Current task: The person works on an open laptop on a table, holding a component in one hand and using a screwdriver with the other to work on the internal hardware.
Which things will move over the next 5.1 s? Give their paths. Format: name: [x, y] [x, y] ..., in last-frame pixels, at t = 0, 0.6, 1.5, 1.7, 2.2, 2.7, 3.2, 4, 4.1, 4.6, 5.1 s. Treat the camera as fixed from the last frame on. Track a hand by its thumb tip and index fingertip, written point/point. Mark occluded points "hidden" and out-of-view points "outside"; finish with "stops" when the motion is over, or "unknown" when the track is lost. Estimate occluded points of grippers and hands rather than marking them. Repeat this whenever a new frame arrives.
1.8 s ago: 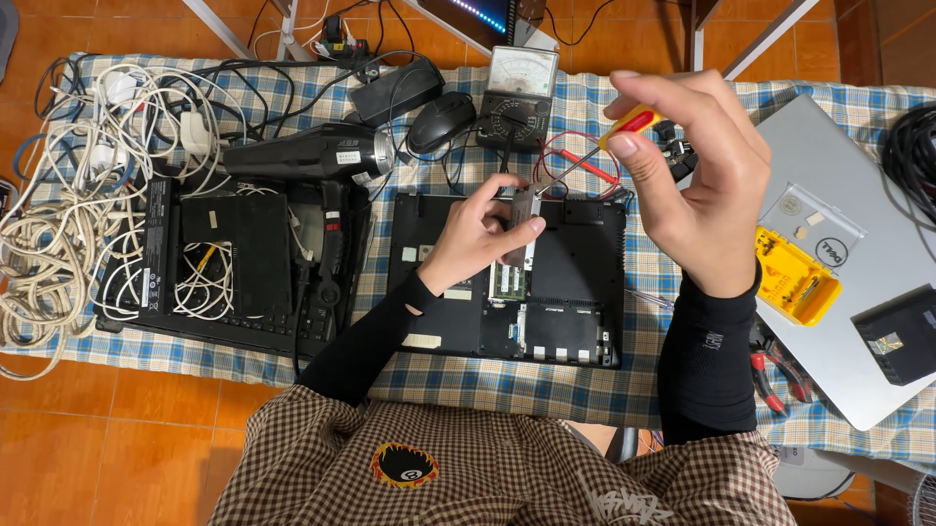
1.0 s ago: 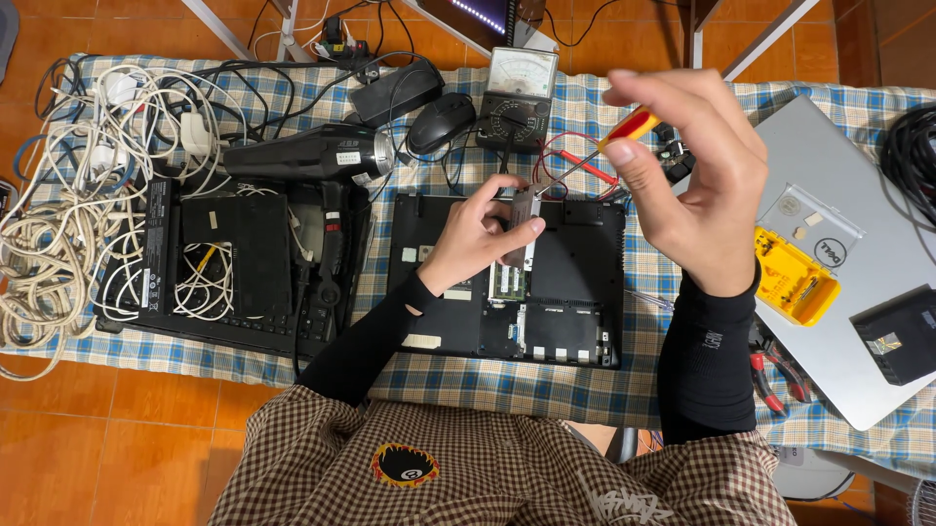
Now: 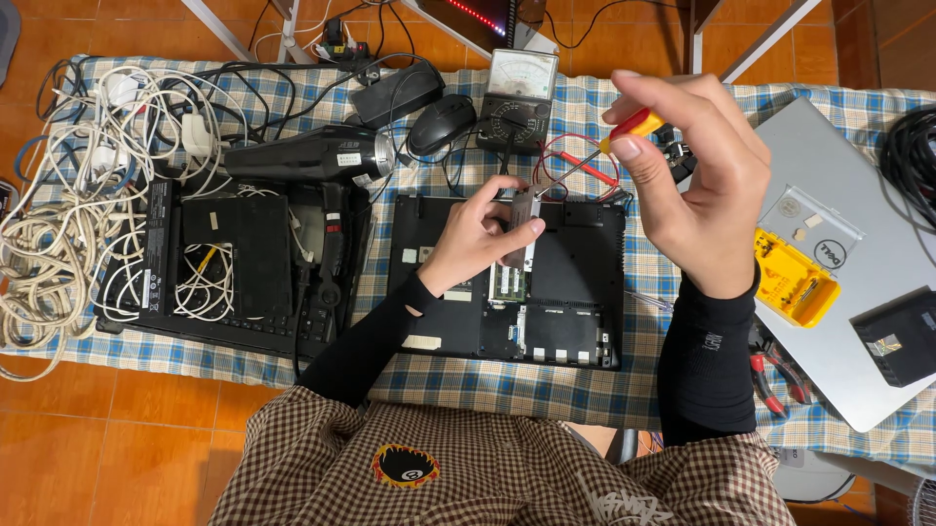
right hand: [612, 134]/[625, 87] [609, 139]/[624, 96] [603, 140]/[619, 92] [590, 153]/[615, 102] [596, 146]/[616, 96] [599, 144]/[616, 86] [610, 138]/[618, 92] [599, 143]/[613, 101] stops

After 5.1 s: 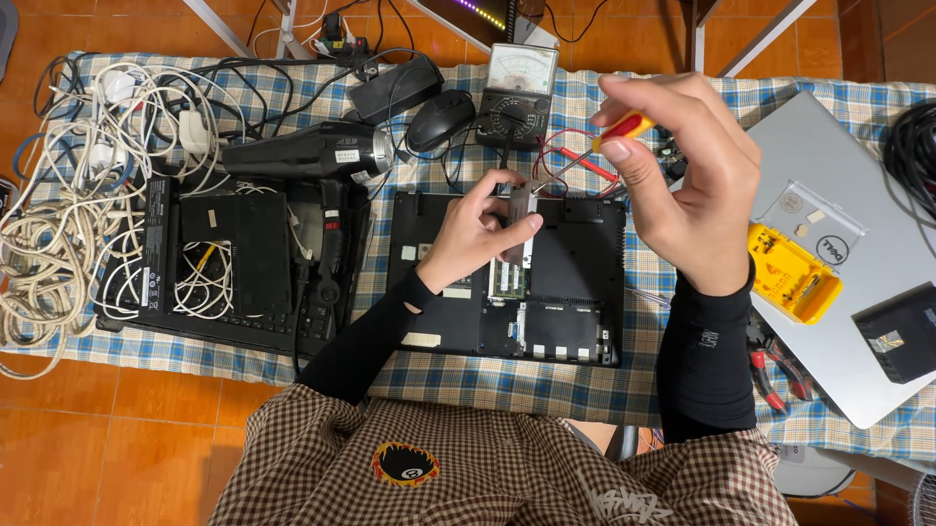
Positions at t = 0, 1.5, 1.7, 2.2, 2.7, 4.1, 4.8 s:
right hand: [599, 135]/[614, 87] [599, 135]/[614, 96] [602, 148]/[618, 99] [592, 150]/[619, 110] [598, 149]/[622, 110] [588, 145]/[610, 101] [587, 140]/[611, 90]

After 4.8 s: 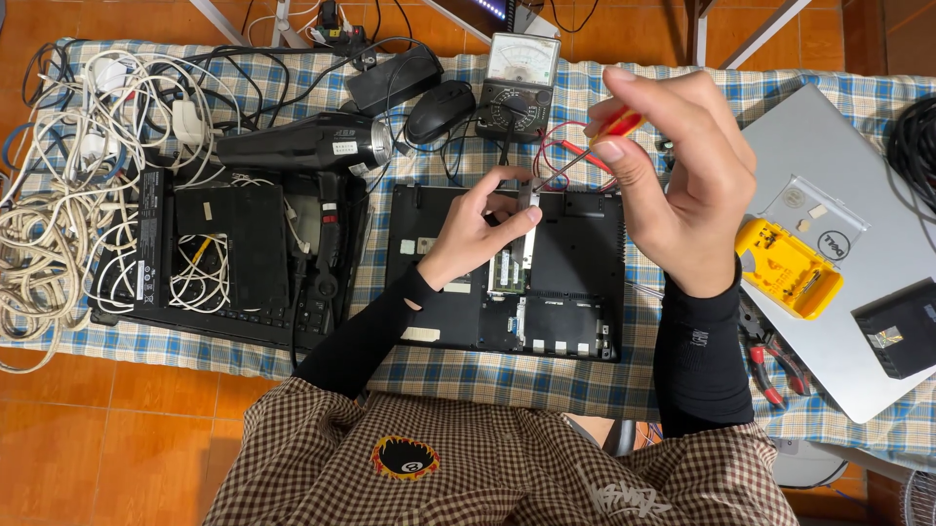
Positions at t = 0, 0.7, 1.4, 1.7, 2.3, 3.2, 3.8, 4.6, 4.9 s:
red and yellow screwdriver: [600, 139] [592, 145] [594, 143] [594, 141] [600, 137] [583, 139] [576, 146] [573, 149] [585, 138]
right hand: [590, 135]/[615, 84] [585, 148]/[604, 95] [588, 141]/[603, 94] [581, 144]/[602, 91] [577, 142]/[607, 79] [578, 138]/[598, 99] [571, 139]/[597, 90] [570, 151]/[597, 94] [579, 139]/[600, 87]

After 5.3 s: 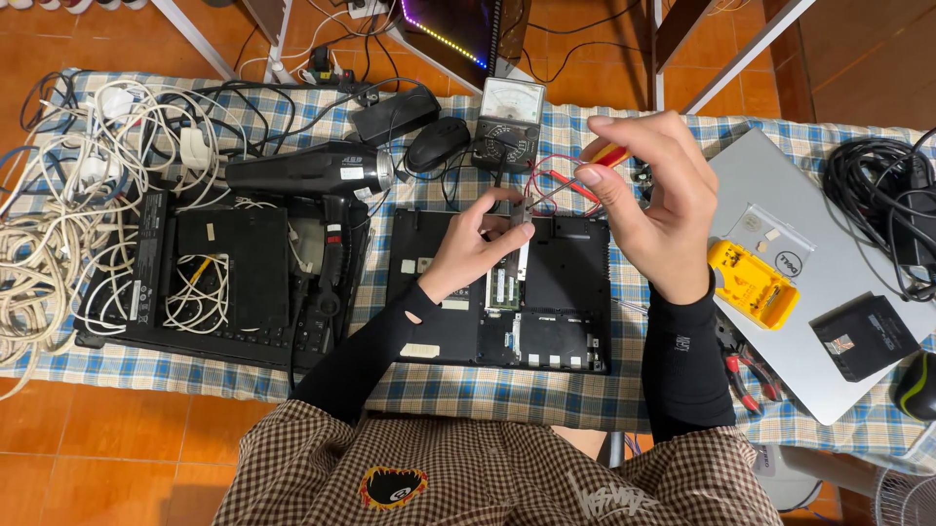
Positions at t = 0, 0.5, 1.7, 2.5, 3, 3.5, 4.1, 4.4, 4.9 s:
right hand: [579, 169]/[599, 132] [584, 170]/[606, 124] [582, 160]/[601, 126] [593, 163]/[607, 116] [593, 163]/[604, 117] [598, 161]/[609, 113] [605, 162]/[615, 120] [582, 166]/[602, 129] [578, 171]/[597, 132]

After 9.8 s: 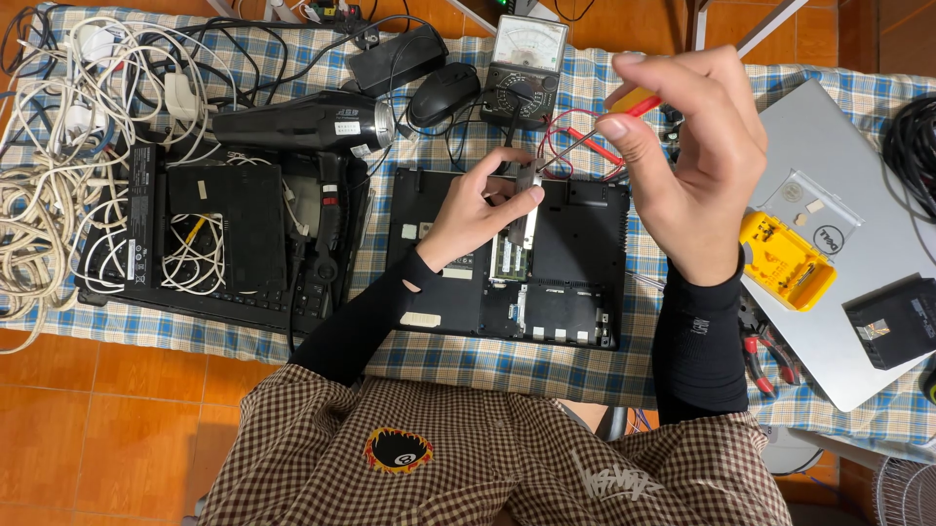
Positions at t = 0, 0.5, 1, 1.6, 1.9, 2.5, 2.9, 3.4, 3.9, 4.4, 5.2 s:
right hand: [600, 115]/[630, 66] [599, 113]/[631, 73] [614, 110]/[644, 63] [604, 123]/[634, 79] [587, 134]/[626, 80] [598, 126]/[630, 80] [605, 124]/[640, 66] [618, 110]/[647, 53] [619, 115]/[643, 61] [619, 119]/[645, 61] [590, 129]/[615, 86]

